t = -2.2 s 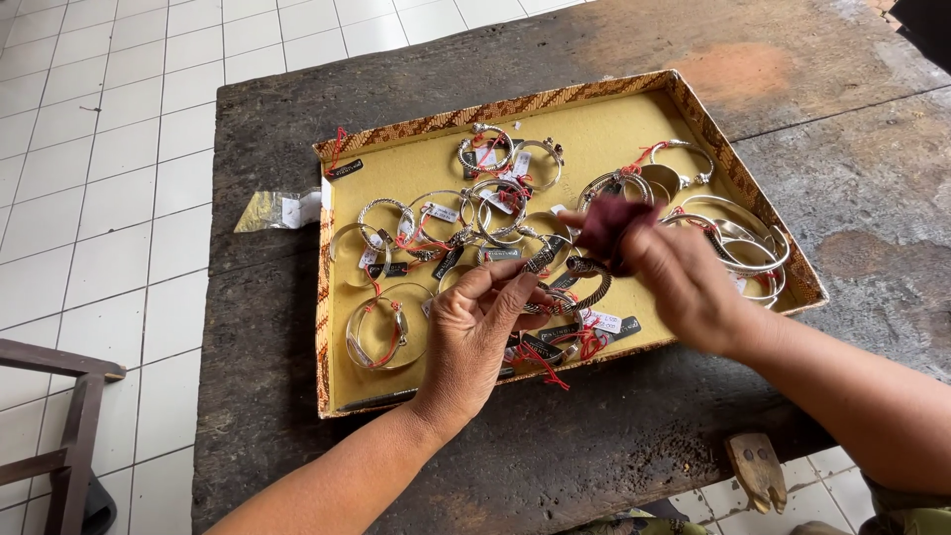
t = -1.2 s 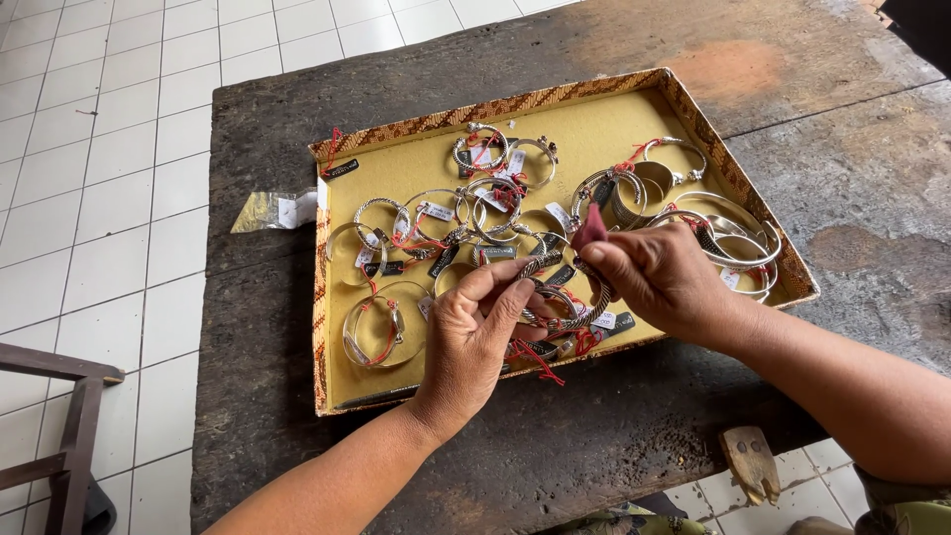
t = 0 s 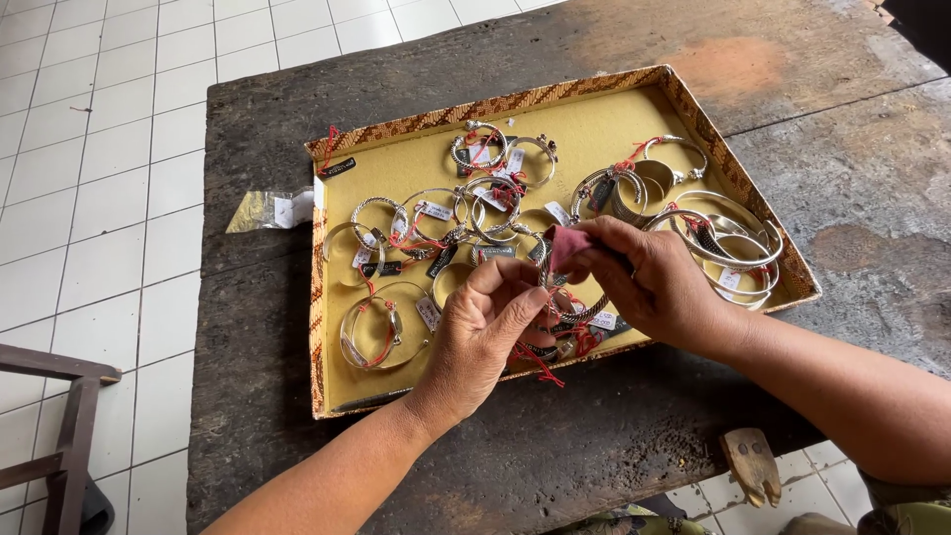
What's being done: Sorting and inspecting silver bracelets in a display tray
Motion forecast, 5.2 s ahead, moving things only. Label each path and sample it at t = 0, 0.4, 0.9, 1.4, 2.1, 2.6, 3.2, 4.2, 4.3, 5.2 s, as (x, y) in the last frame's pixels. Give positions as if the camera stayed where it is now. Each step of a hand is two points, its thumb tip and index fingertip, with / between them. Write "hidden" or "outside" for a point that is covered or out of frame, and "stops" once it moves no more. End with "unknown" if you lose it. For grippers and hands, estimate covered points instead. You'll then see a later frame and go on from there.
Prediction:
twisted silver cuff bracelet: (568, 279) (558, 299) (562, 291) (563, 297) (578, 314) (574, 315) (564, 322) (565, 304) (564, 305) (576, 292)
maroon polishing cloth: (569, 248) (558, 278) (575, 259) (573, 280) (572, 257) (598, 208) (553, 303) (566, 294) (566, 295) (574, 262)
left hand: (543, 290)/(545, 282) (548, 295)/(556, 291) (541, 290)/(558, 299) (545, 292)/(560, 304) (549, 322)/(592, 308) (559, 313)/(559, 294) (540, 298)/(551, 305) (538, 295)/(548, 296) (541, 295)/(550, 296) (543, 292)/(550, 286)
right hand: (579, 254)/(564, 250) (565, 268)/(556, 265) (575, 251)/(570, 253) (572, 274)/(577, 277) (575, 262)/(582, 304) (605, 214)/(608, 267) (564, 297)/(581, 294) (566, 281)/(552, 263) (566, 287)/(552, 265) (583, 250)/(574, 267)

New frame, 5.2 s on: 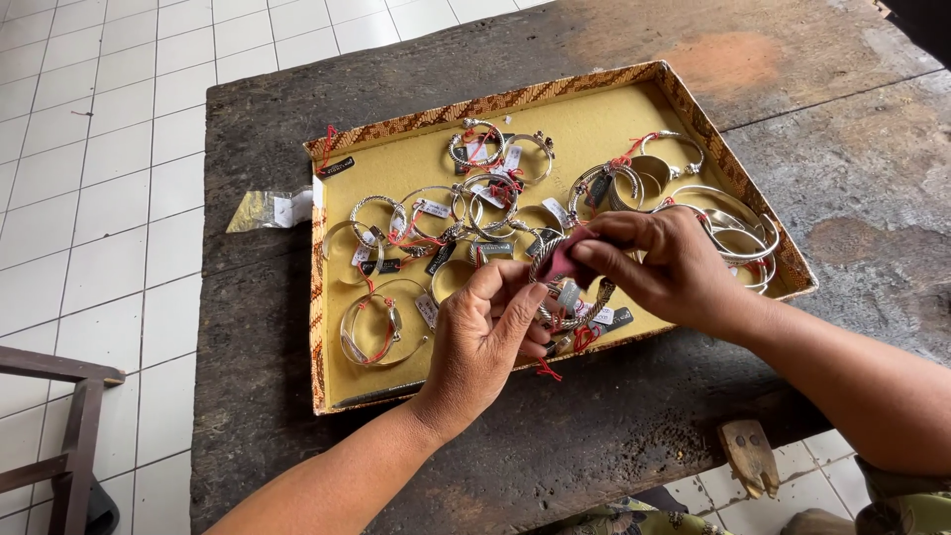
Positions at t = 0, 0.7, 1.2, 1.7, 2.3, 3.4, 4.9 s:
twisted silver cuff bracelet: (572, 285) (563, 303) (558, 293) (561, 294) (564, 287) (565, 304) (514, 267)
maroon polishing cloth: (569, 256) (585, 273) (578, 269) (588, 273) (579, 266) (547, 278) (593, 201)
left hand: (539, 286)/(546, 280) (546, 293)/(551, 295) (539, 286)/(548, 293) (542, 298)/(544, 301) (551, 302)/(552, 302) (558, 302)/(558, 303) (488, 262)/(503, 259)
right hand: (578, 243)/(570, 261) (565, 270)/(551, 263) (567, 265)/(552, 249) (573, 270)/(547, 259) (573, 269)/(549, 251) (563, 267)/(550, 267) (616, 200)/(580, 191)

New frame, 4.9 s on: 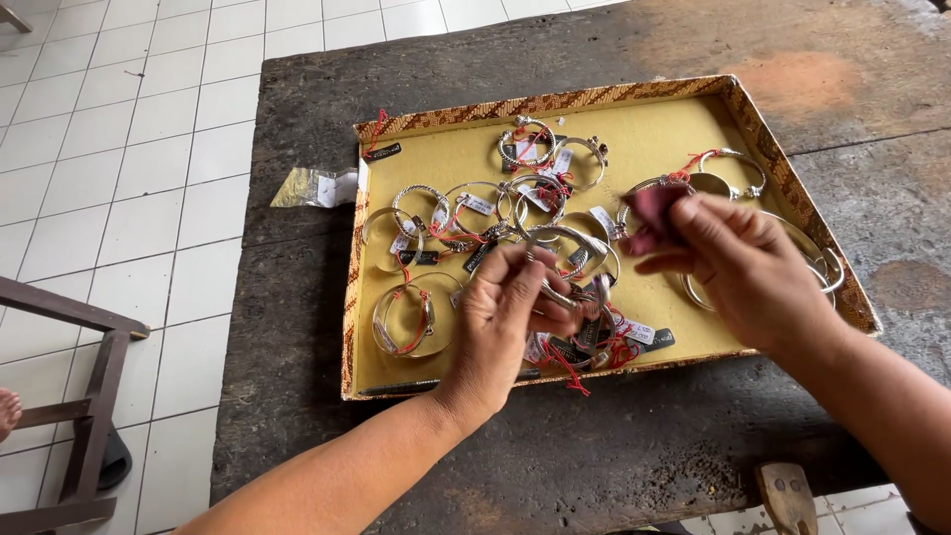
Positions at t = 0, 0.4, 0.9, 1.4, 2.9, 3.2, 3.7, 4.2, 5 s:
twisted silver cuff bracelet: (565, 275) (574, 260) (589, 274) (603, 272) (612, 288) (596, 258) (614, 268) (587, 285) (554, 287)
maroon polishing cloth: (655, 215) (614, 253) (612, 275) (654, 225) (639, 222) (661, 194) (671, 275) (632, 309) (651, 225)
left hand: (539, 267)/(553, 265) (557, 273)/(558, 274) (559, 277)/(566, 264) (556, 279)/(564, 274) (581, 290)/(589, 296) (568, 275)/(577, 279) (582, 289)/(591, 289) (570, 281)/(557, 217) (511, 239)/(580, 223)
right hand: (682, 217)/(641, 203) (648, 258)/(608, 207) (606, 295)/(606, 278) (677, 229)/(635, 231) (647, 265)/(641, 267) (663, 235)/(676, 269) (654, 253)/(634, 239) (612, 319)/(607, 294) (650, 263)/(672, 245)

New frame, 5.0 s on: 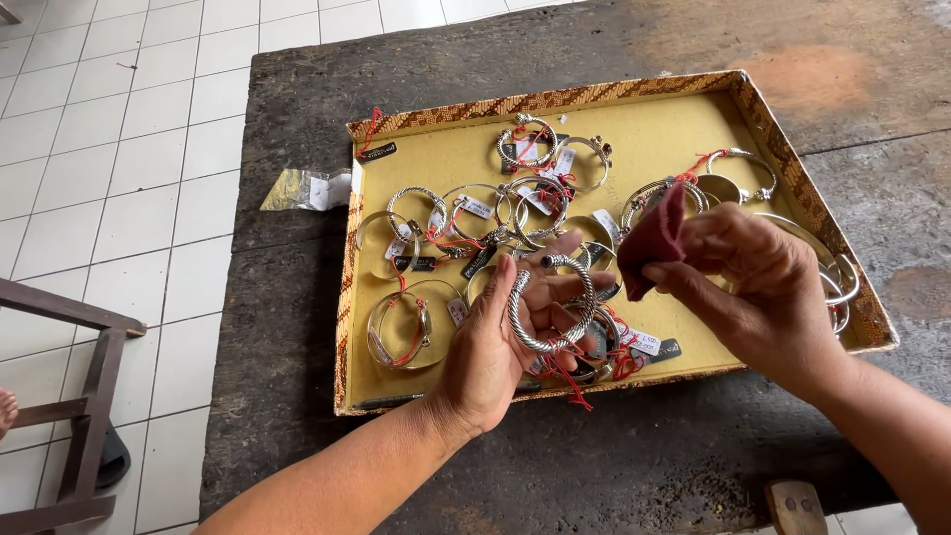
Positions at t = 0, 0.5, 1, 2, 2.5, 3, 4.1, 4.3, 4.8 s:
twisted silver cuff bracelet: (551, 305) (546, 313) (550, 323) (598, 281) (592, 298) (621, 301) (614, 295) (614, 285) (614, 296)
maroon polishing cloth: (654, 241) (567, 298) (583, 304) (650, 268) (603, 266) (648, 270) (638, 257) (659, 251) (653, 255)
left hand: (506, 256)/(580, 236) (507, 263)/(588, 275) (522, 264)/(603, 296) (563, 290)/(589, 290) (589, 309)/(605, 326) (596, 318)/(613, 341) (582, 309)/(609, 307) (580, 305)/(591, 273) (589, 306)/(592, 262)
right hand: (653, 280)/(676, 263) (602, 342)/(574, 294) (608, 340)/(571, 315) (633, 278)/(645, 266) (613, 328)/(582, 279) (640, 284)/(641, 279) (624, 282)/(605, 266) (635, 265)/(617, 268) (632, 277)/(621, 280)

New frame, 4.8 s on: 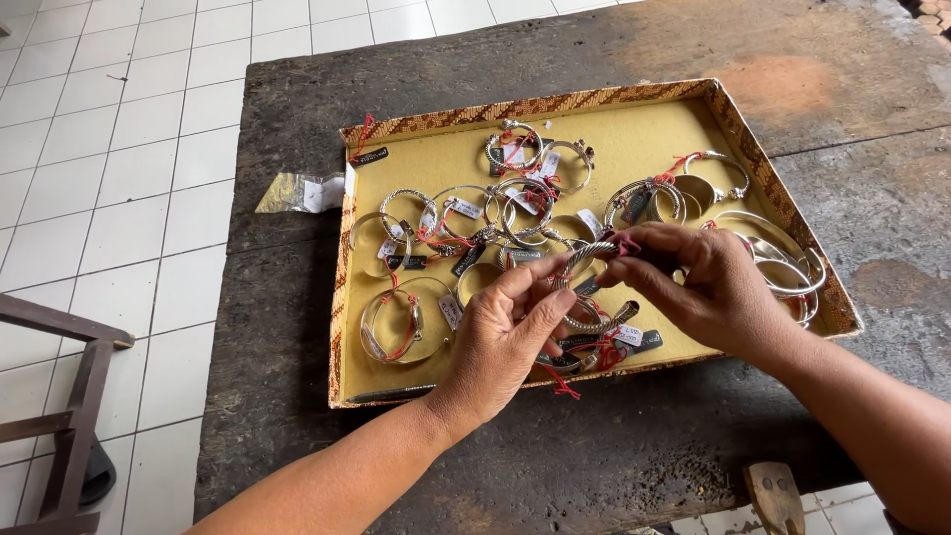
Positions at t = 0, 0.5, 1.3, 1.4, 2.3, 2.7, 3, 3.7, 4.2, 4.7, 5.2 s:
twisted silver cuff bracelet: (594, 287) (566, 258) (587, 275) (585, 277) (600, 294) (592, 280) (600, 289) (597, 282) (610, 302) (586, 264) (561, 245)
maroon polishing cloth: (630, 247) (623, 239) (625, 245) (618, 253) (644, 269) (649, 258) (657, 250) (641, 269) (635, 288) (658, 260) (644, 251)
left hand: (571, 296)/(574, 256) (551, 283)/(552, 281) (584, 314)/(599, 306) (589, 321)/(605, 304) (582, 317)/(603, 357) (562, 293)/(589, 330) (577, 307)/(603, 338) (578, 308)/(605, 328) (621, 362)/(582, 370) (561, 285)/(579, 263) (543, 271)/(551, 247)
right hand: (610, 267)/(601, 271) (634, 252)/(594, 224) (639, 244)/(575, 238) (625, 262)/(572, 237) (628, 271)/(634, 267) (669, 230)/(596, 265) (613, 288)/(614, 259) (636, 242)/(598, 260) (604, 294)/(571, 304) (631, 254)/(607, 238) (631, 260)/(627, 232)

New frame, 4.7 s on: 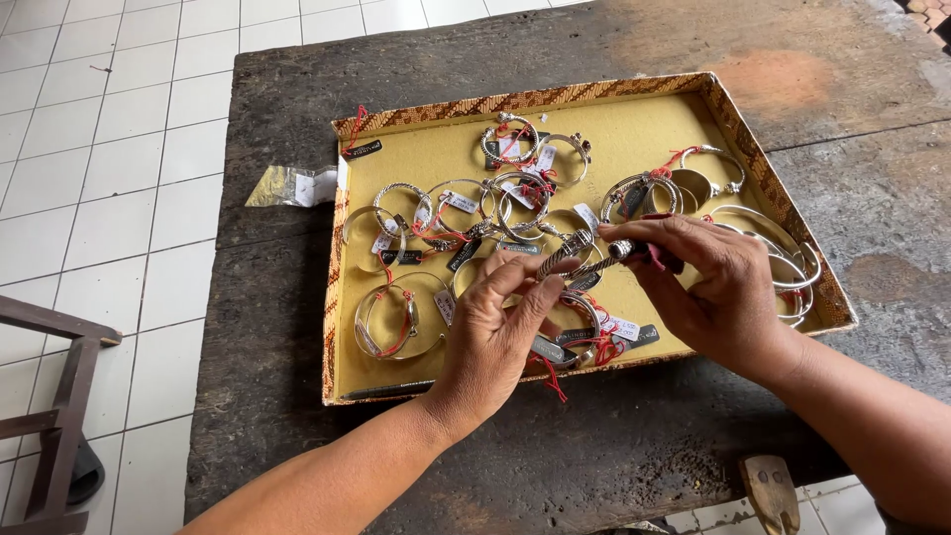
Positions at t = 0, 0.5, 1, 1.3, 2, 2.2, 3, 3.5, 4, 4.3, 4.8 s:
twisted silver cuff bracelet: (582, 260) (557, 240) (573, 249) (582, 255) (590, 258) (584, 253) (588, 274) (588, 265) (573, 255) (563, 246) (595, 271)
maroon polishing cloth: (655, 256) (641, 246) (565, 276) (565, 280) (583, 295) (578, 293) (615, 243) (640, 233) (630, 228) (649, 196) (633, 243)
left hand: (556, 281)/(575, 259) (539, 267)/(546, 243) (547, 274)/(554, 256) (555, 284)/(563, 258) (570, 293)/(575, 283) (565, 286)/(570, 281) (600, 330)/(588, 320) (575, 301)/(580, 295) (555, 278)/(548, 241) (542, 273)/(532, 252) (587, 310)/(582, 306)
right hand: (627, 249)/(603, 233) (628, 255)/(624, 228) (577, 316)/(561, 281) (577, 304)/(558, 262) (578, 323)/(585, 292) (592, 315)/(576, 285) (604, 265)/(566, 242) (624, 247)/(621, 263) (621, 251)/(608, 245) (653, 209)/(614, 197) (592, 265)/(597, 291)

